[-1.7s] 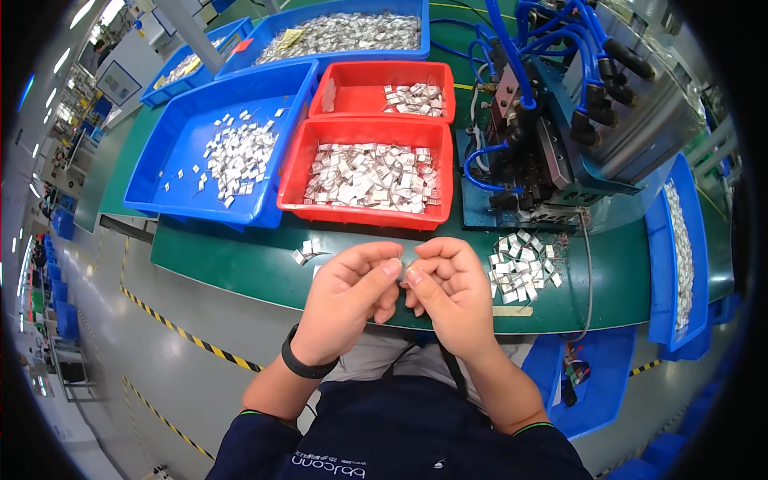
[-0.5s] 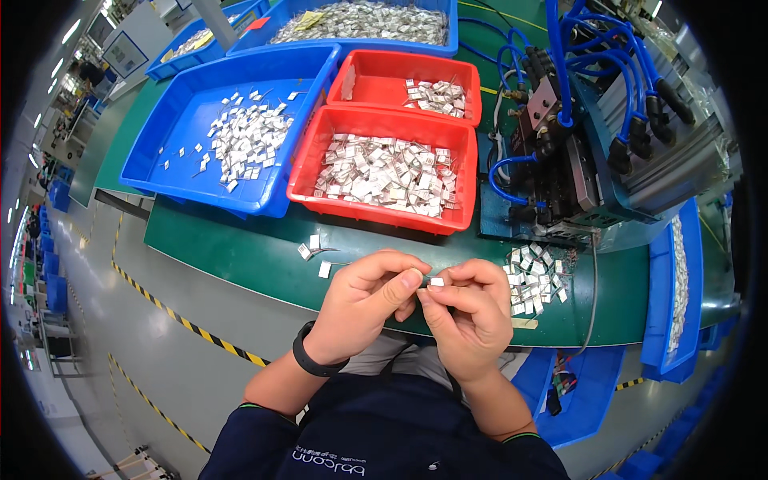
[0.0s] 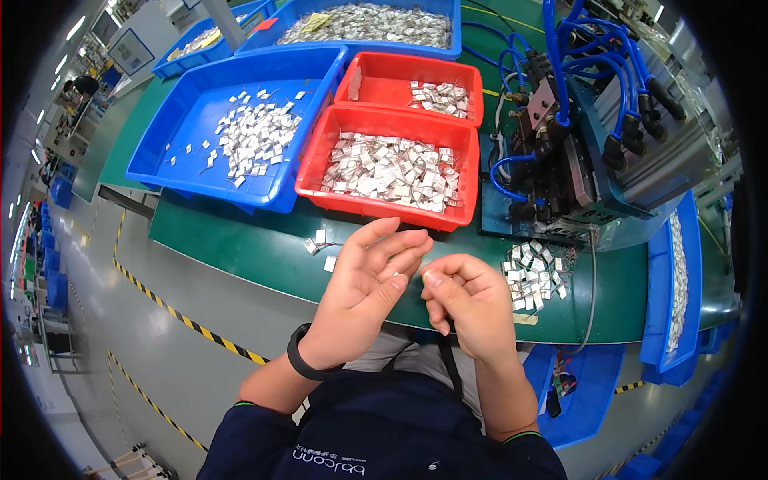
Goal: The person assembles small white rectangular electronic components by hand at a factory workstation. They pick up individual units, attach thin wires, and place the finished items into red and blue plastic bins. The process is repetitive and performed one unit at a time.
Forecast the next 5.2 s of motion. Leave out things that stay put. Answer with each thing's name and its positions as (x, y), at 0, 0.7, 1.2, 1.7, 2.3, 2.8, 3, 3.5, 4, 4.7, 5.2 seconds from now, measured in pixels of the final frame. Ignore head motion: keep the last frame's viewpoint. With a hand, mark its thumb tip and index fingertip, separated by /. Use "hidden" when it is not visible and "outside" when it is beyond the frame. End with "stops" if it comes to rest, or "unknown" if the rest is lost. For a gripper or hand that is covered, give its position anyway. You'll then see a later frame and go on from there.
small white wired component: (428, 276) (425, 276) (425, 280) (423, 284) (421, 287) (446, 284) (444, 284) (441, 289) hidden hidden hidden
small white wired component: (311, 246) (311, 246) (311, 246) hidden hidden (334, 261) (397, 288) (410, 283) (411, 290) (421, 285) hidden
left hand: (404, 279)/(395, 217) (406, 284)/(404, 244) (406, 278)/(406, 267) (330, 268)/(327, 248) (310, 265)/(317, 244) (323, 274)/(325, 262) (377, 298)/(379, 286) (403, 289)/(404, 273) (406, 281)/(409, 276) (319, 242)/(322, 224) (320, 250)/(317, 233)
right hand: (433, 277)/(427, 274) (431, 276)/(426, 277) (430, 281)/(427, 280) (423, 286)/(433, 281) (421, 290)/(429, 284) (430, 282)/(435, 266) (422, 288)/(420, 270) (417, 289)/(412, 283) (419, 287)/(411, 278) (424, 278)/(422, 278) (418, 286)/(421, 284)

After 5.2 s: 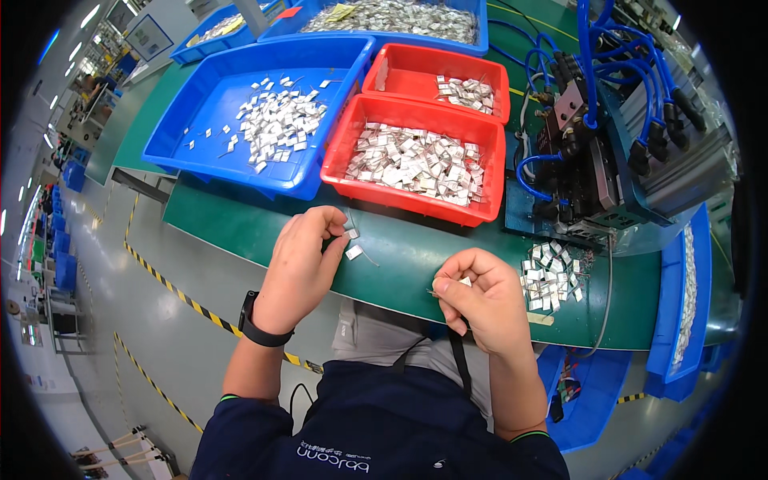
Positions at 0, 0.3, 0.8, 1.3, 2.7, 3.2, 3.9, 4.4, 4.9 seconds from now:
small white wired component: (352, 234) (377, 256) (438, 284) (437, 285) hidden hidden hidden hidden hidden
small white wired component: (354, 252) (354, 252) (354, 252) (354, 252) (432, 286) (429, 285) (428, 288) (433, 290) hidden
left hand: (341, 239)/(339, 222) (362, 261)/(352, 242) (428, 277)/(430, 263) (429, 274)/(433, 270) (426, 278)/(431, 269) (425, 273)/(426, 265) (422, 273)/(423, 269) (426, 282)/(427, 273) (407, 276)/(406, 268)
right hand: (440, 280)/(442, 278) (436, 279)/(438, 273) (445, 279)/(440, 277) (447, 278)/(439, 279) (441, 279)/(439, 277) (439, 282)/(435, 283) (439, 284)/(437, 287) (435, 293)/(430, 289) (421, 292)/(412, 284)

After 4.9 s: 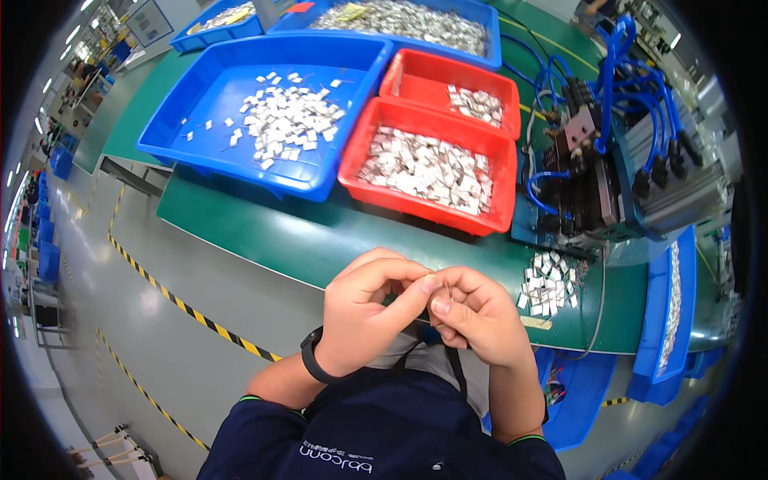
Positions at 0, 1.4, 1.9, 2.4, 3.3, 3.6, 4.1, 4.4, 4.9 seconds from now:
small white wired component: hidden (559, 325) (575, 309) (588, 262) (588, 257) (588, 263) (553, 297) (548, 298) (541, 298)
left hand: (427, 282)/(426, 274) (562, 311)/(562, 311) (546, 308)/(548, 294) (478, 299)/(482, 287) (475, 298)/(483, 290) (483, 297)/(488, 287) (544, 282)/(547, 271) (540, 283)/(544, 274) (532, 285)/(537, 275)
right hand: (441, 298)/(429, 289) (552, 325)/(539, 325) (574, 308)/(566, 312) (586, 259)/(581, 273) (588, 254)/(582, 270) (586, 263)/(580, 274) (554, 298)/(543, 298) (551, 302)/(539, 301) (537, 304)/(534, 301)

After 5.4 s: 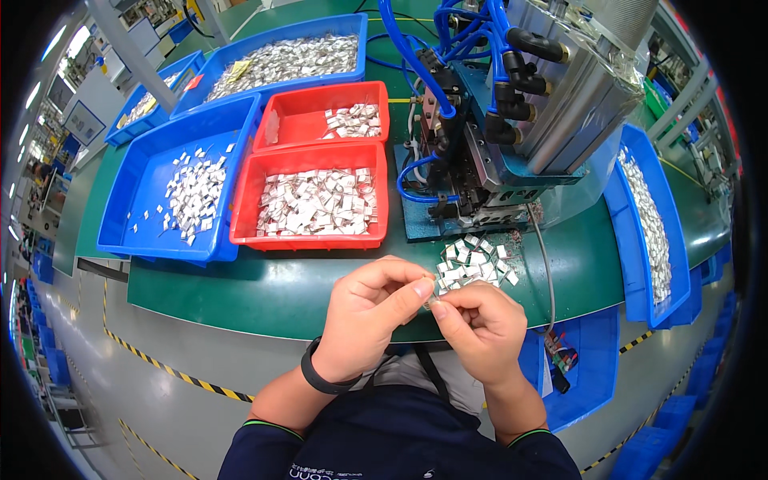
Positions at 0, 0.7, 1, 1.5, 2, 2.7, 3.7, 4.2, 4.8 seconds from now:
small white wired component: (430, 302) (386, 327) (377, 318) (377, 313) hidden hidden hidden hidden hidden
left hand: (422, 287)/(427, 280) (381, 313)/(384, 294) (365, 301)/(376, 289) (360, 295)/(372, 285) (174, 256)/(157, 234) (249, 83)/(239, 78) (305, 107)/(304, 83) (284, 62)/(278, 45) (288, 53)/(283, 42)
right hand: (437, 305)/(442, 303) (400, 320)/(396, 321) (393, 306)/(386, 315) (392, 300)/(385, 313) (371, 317)/(366, 304) (375, 338)/(366, 335) (370, 349)/(362, 344) (370, 346)/(360, 342) (368, 341)/(362, 340)

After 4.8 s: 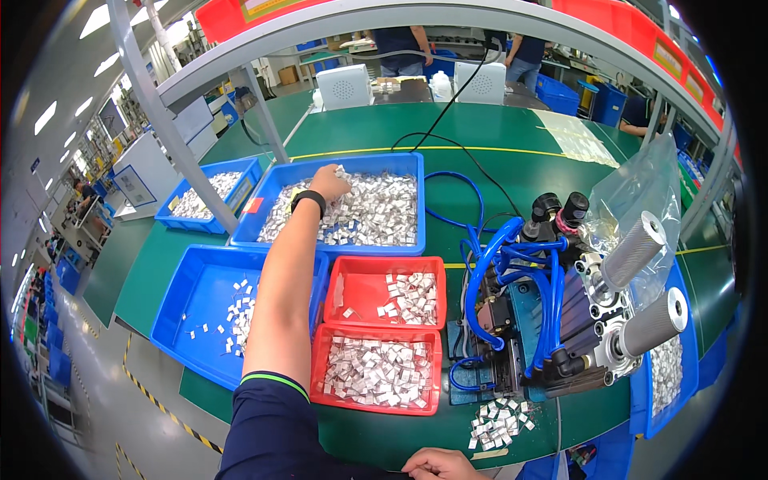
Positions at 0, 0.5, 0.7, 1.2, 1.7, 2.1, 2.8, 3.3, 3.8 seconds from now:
handful of white wired components: (340, 175) (329, 154) (319, 150) (311, 242) (370, 395) (338, 428) (371, 425) (382, 429) (381, 439)
left hand: (347, 187)/(340, 169) (341, 165)/(337, 157) (332, 163)/(328, 154) (326, 262)/(327, 246) (375, 414)/(384, 397) (337, 435)/(341, 428) (363, 432)/(372, 421) (383, 438)/(385, 418) (390, 458)/(377, 422)
right hand: (412, 470)/(406, 469) (413, 471)/(407, 468) (412, 468)/(407, 466) (398, 460)/(395, 448) (373, 458)/(363, 429) (411, 447)/(405, 436) (344, 352)/(359, 346) (361, 369)/(373, 364) (464, 473)/(460, 471)

